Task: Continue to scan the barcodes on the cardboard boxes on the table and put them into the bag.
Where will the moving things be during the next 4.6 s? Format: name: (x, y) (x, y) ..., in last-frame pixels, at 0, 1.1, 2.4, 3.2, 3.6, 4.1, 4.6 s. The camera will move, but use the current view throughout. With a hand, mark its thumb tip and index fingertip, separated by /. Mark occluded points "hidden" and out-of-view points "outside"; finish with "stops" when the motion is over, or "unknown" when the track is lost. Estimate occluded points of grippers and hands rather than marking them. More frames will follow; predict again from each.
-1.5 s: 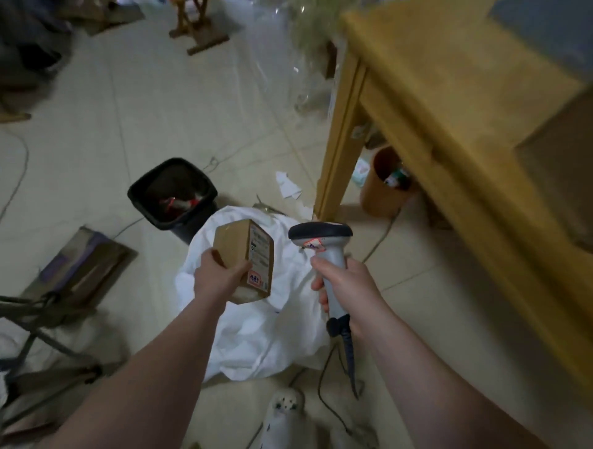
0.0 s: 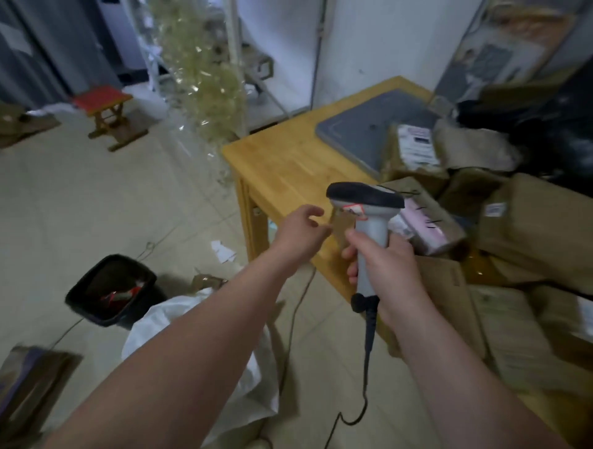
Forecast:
handheld barcode scanner: (370, 231) (454, 220) (452, 188) (243, 294) (200, 339) (230, 348) (274, 335)
large white woven bag: (218, 366) (218, 366) (218, 366) (218, 366) (218, 366) (191, 369) (207, 359)
small brown box with label on its end: (343, 225) (369, 193) (332, 183) (131, 328) (130, 376) (181, 397) (188, 385)
left hand: (330, 223)/(324, 212) (386, 207)/(322, 188) (312, 226)/(248, 172) (166, 332)/(120, 329) (161, 369)/(136, 377) (208, 390)/(203, 383) (206, 377)/(186, 384)
right hand: (346, 232)/(347, 237) (438, 210)/(436, 213) (432, 159)/(413, 191) (224, 304)/(227, 314) (184, 352)/(195, 351) (222, 369)/(238, 356) (274, 352)/(278, 346)

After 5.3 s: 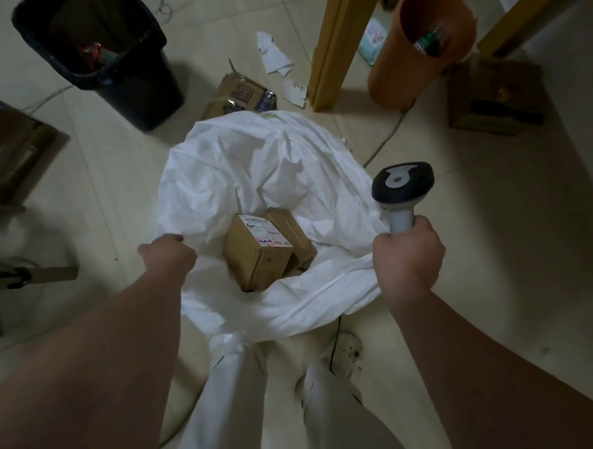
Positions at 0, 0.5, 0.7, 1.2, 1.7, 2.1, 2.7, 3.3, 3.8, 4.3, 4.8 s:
handheld barcode scanner: (401, 206) (557, 66) outside (512, 119) hidden hidden hidden hidden hidden hidden hidden
large white woven bag: (273, 222) (241, 216) hidden (252, 157) hidden hidden hidden hidden hidden hidden hidden
left hand: (190, 254)/(182, 243) (36, 175)/(69, 147) outside (105, 235)/(73, 152) outside unknown
right hand: (391, 238)/(399, 229) (510, 137)/(546, 113) outside (483, 182)/(509, 172) unknown

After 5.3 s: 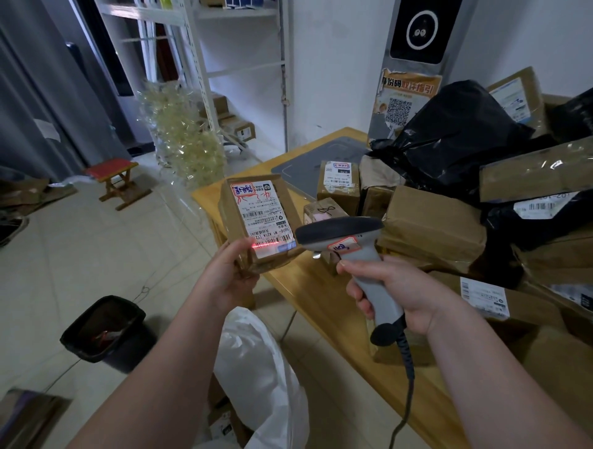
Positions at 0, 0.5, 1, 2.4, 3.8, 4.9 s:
handheld barcode scanner: (361, 261) (316, 289) (327, 287) (465, 240) (412, 212) (381, 247)
cardboard box with printed Chinese text: (261, 222) (217, 339) (211, 417) hidden hidden hidden
wide cardboard box with yellow-marked label: (433, 227) (433, 227) (433, 227) (411, 222) (318, 211) (298, 235)
left hand: (257, 242)/(257, 239) (223, 328)/(207, 334) (239, 306)/(218, 294) (389, 225)/(374, 198) (297, 232)/(289, 239) (263, 232)/(263, 238)
right hand: (335, 264)/(334, 268) (293, 291)/(297, 293) (305, 292)/(310, 294) (443, 237)/(450, 234) (385, 216)/(389, 215) (360, 255)/(365, 252)

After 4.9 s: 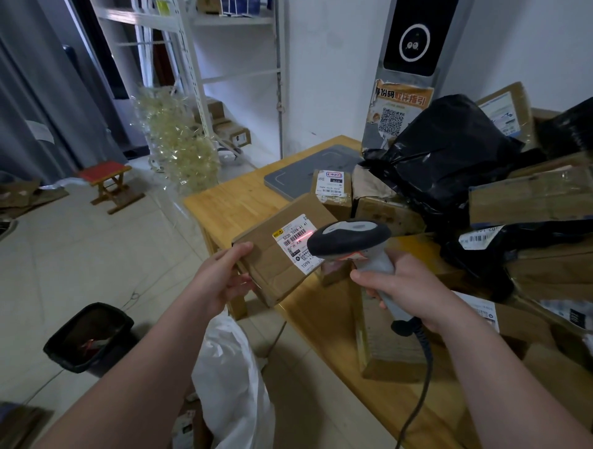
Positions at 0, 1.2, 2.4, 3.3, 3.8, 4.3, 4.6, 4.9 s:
handheld barcode scanner: (369, 263) (276, 298) (419, 313) (418, 311) (416, 312) (441, 292) (432, 282) (431, 281)
wide cardboard box with yellow-marked label: (287, 247) (150, 384) hidden hidden hidden hidden hidden hidden
taped cardboard box with 070 label: (389, 338) (389, 338) (389, 338) (366, 328) (362, 313) (364, 282) (380, 290) (379, 283)
left hand: (251, 244)/(251, 249) (157, 367)/(116, 350) (369, 332)/(343, 304) (349, 330)/(325, 279) (382, 328)/(345, 291) (344, 285)/(350, 286) (380, 297)/(360, 272) (375, 300)/(359, 283)
right hand: (347, 272)/(352, 268) (263, 312)/(269, 304) (397, 308)/(402, 312) (393, 308)/(398, 308) (394, 309)/(394, 303) (414, 289)/(414, 288) (412, 279)/(401, 274) (403, 279)/(402, 275)

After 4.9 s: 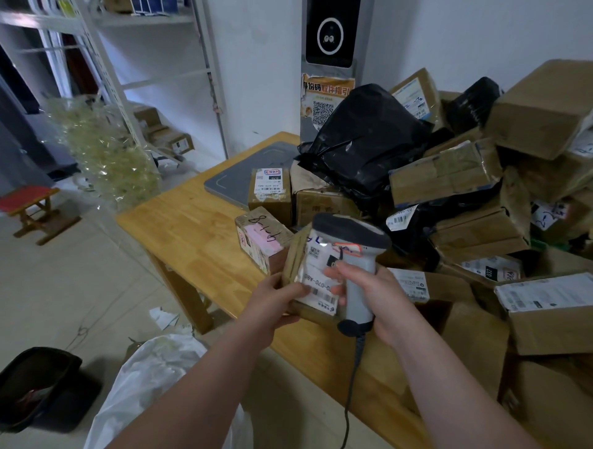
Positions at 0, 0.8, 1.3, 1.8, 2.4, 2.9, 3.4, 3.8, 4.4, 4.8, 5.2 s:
handheld barcode scanner: (355, 264) (354, 277) (304, 278) (224, 317) (219, 321) (303, 268) (308, 237) (306, 259) (323, 278) (323, 277) (326, 263)
taped cardboard box with 070 label: (315, 273) (265, 235) (217, 248) (139, 375) (218, 446) stops
cardboard box with pink patch: (264, 240) (264, 240) (264, 240) (264, 240) (264, 240) (264, 240) (264, 237) (262, 249) (275, 264) (266, 258) (243, 243)
left hand: (311, 290)/(298, 276) (260, 269)/(259, 258) (204, 281)/(202, 273) (118, 376)/(85, 378) (130, 372)/(122, 360) (218, 275)/(219, 266) (260, 245)/(258, 236) (238, 249)/(243, 242) (260, 283)/(253, 278) (250, 272)/(251, 270) (235, 274)/(213, 252)
right hand: (329, 266)/(330, 262) (323, 278)/(328, 285) (263, 278)/(269, 285) (178, 318)/(187, 323) (174, 320)/(182, 327) (261, 264)/(267, 268) (280, 223)/(289, 227) (272, 249)/(285, 250) (285, 273)/(301, 276) (286, 274)/(294, 276) (292, 256)/(298, 259)

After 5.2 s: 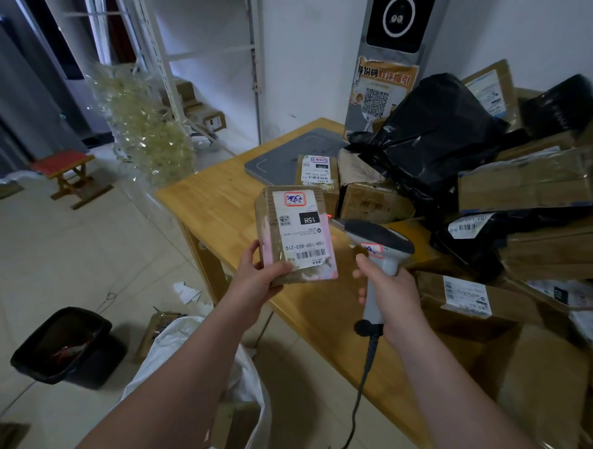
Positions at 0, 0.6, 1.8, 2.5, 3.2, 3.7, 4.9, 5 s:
handheld barcode scanner: (379, 264) (361, 279) (330, 265) (327, 266) (319, 258) hidden hidden hidden
large white woven bag: (199, 384) (199, 384) (199, 384) (199, 384) (176, 395) (187, 403) (156, 401) (158, 404)
cardboard box with pink patch: (296, 233) (263, 231) (213, 253) (209, 280) (180, 402) (149, 398) stops
left hand: (291, 266)/(265, 240) (264, 267)/(242, 244) (213, 284)/(198, 270) (205, 309)/(190, 296) (184, 424)/(160, 413) outside/(157, 446) outside/(55, 430) outside/(59, 430)
right hand: (357, 255)/(362, 258) (338, 280)/(341, 284) (314, 278)/(318, 274) (306, 275)/(328, 261) (243, 373)/(242, 380) (247, 395)/(251, 384) (210, 336)/(208, 326) (212, 342)/(210, 332)

